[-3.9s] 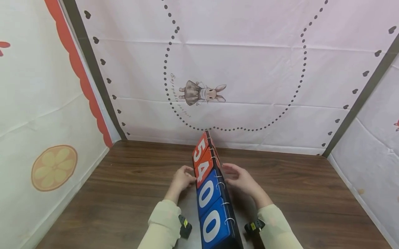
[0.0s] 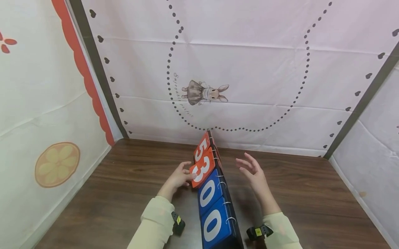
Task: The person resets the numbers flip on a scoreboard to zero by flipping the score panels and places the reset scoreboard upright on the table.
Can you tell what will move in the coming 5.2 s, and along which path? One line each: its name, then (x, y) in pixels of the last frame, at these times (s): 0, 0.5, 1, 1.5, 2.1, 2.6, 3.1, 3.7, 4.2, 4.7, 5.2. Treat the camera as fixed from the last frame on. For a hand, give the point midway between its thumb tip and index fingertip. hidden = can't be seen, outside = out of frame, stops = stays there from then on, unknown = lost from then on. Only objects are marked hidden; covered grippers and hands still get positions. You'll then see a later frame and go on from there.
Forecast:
red 3/2 number card: hidden hidden (220, 163) (230, 158) (235, 149) (211, 145) (195, 152) (194, 163) (201, 168) (203, 169) (204, 168)
left hand: (186, 167) (188, 168) (186, 165) (185, 158) (200, 147) (203, 136) (179, 142) (173, 159) (183, 168) (187, 169) (188, 170)
right hand: (233, 159) (220, 172) (217, 174) (234, 161) (236, 147) (216, 152) (224, 158) (224, 163) (222, 166) (216, 172) (218, 171)

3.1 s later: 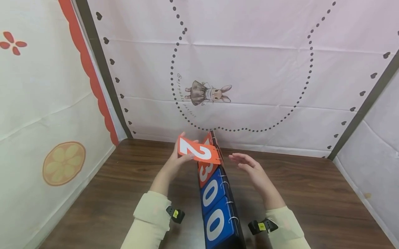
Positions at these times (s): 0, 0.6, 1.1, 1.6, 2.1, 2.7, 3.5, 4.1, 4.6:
red 3/2 number card: (198, 151) (197, 162) (204, 168) (206, 169) stops
red 2/1 number card: hidden hidden hidden hidden (222, 160) (238, 150) (228, 134) (198, 147) (196, 159)
left hand: (183, 142) (176, 158) (186, 168) (190, 169) (191, 169) (197, 146) (223, 133) (188, 143) (180, 159)
right hand: (227, 158) (227, 163) (225, 166) (219, 172) (221, 171) (240, 153) (229, 158) (226, 168) (226, 169)

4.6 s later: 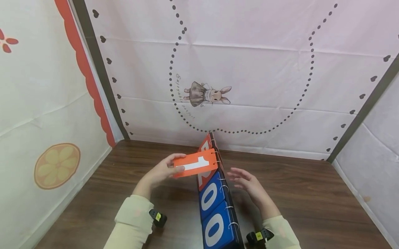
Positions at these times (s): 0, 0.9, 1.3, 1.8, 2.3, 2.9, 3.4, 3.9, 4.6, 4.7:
red 2/1 number card: (195, 163) (207, 171) (208, 174) (208, 174) (208, 174) (208, 174) (208, 174) (208, 174) hidden hidden
red 1/0 number card: hidden hidden hidden (222, 164) (236, 158) (233, 139) (201, 147) (196, 159) (200, 169) (201, 169)
left hand: (178, 161) (193, 172) (193, 173) (191, 169) (216, 149) (225, 140) (190, 133) (177, 153) (185, 168) (185, 167)
right hand: (225, 172) (221, 174) (218, 175) (223, 173) (240, 159) (251, 154) (249, 157) (246, 159) (216, 174) (216, 176)

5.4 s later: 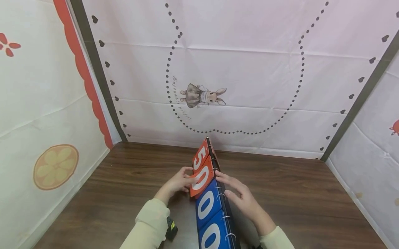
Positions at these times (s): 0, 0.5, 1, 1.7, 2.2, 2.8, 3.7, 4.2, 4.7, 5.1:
red 5/4 number card: hidden hidden hidden (226, 146) (228, 132) (196, 130) (189, 149) (192, 154) (198, 156) (200, 158)
left hand: (187, 172) (185, 159) (188, 155) (196, 142) (216, 135) (189, 119) (170, 144) (175, 153) (184, 162) (184, 162)
right hand: (214, 180) (216, 162) (210, 164) (232, 150) (227, 139) (229, 146) (227, 152) (226, 153) (224, 154) (222, 156)

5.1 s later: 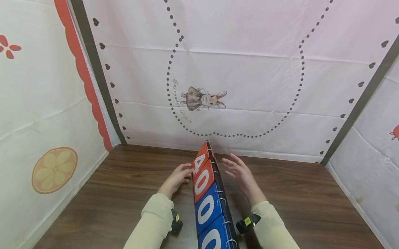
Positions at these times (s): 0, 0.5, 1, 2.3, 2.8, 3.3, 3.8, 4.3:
red 4/3 number card: hidden hidden hidden (206, 128) (193, 141) (189, 153) (196, 160) (200, 163)
left hand: (184, 166) (182, 162) (183, 159) (201, 123) (174, 136) (168, 152) (180, 162) (187, 162)
right hand: (222, 159) (214, 166) (214, 169) (221, 139) (225, 150) (222, 155) (216, 165) (211, 168)

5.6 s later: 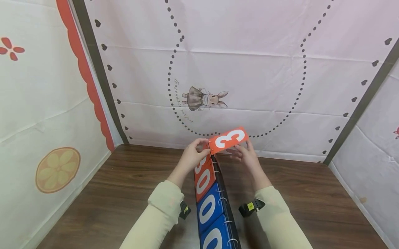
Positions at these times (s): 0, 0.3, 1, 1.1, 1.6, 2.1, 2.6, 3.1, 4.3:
red 3/2 number card: (228, 140) (218, 133) (191, 142) (191, 143) (192, 152) (201, 158) stops
left hand: (201, 144) (200, 136) (174, 139) (173, 141) (175, 155) (188, 164) (190, 165) (187, 150) (178, 140)
right hand: (231, 140) (214, 139) (212, 150) (214, 152) (215, 164) (213, 167) (213, 169) unknown

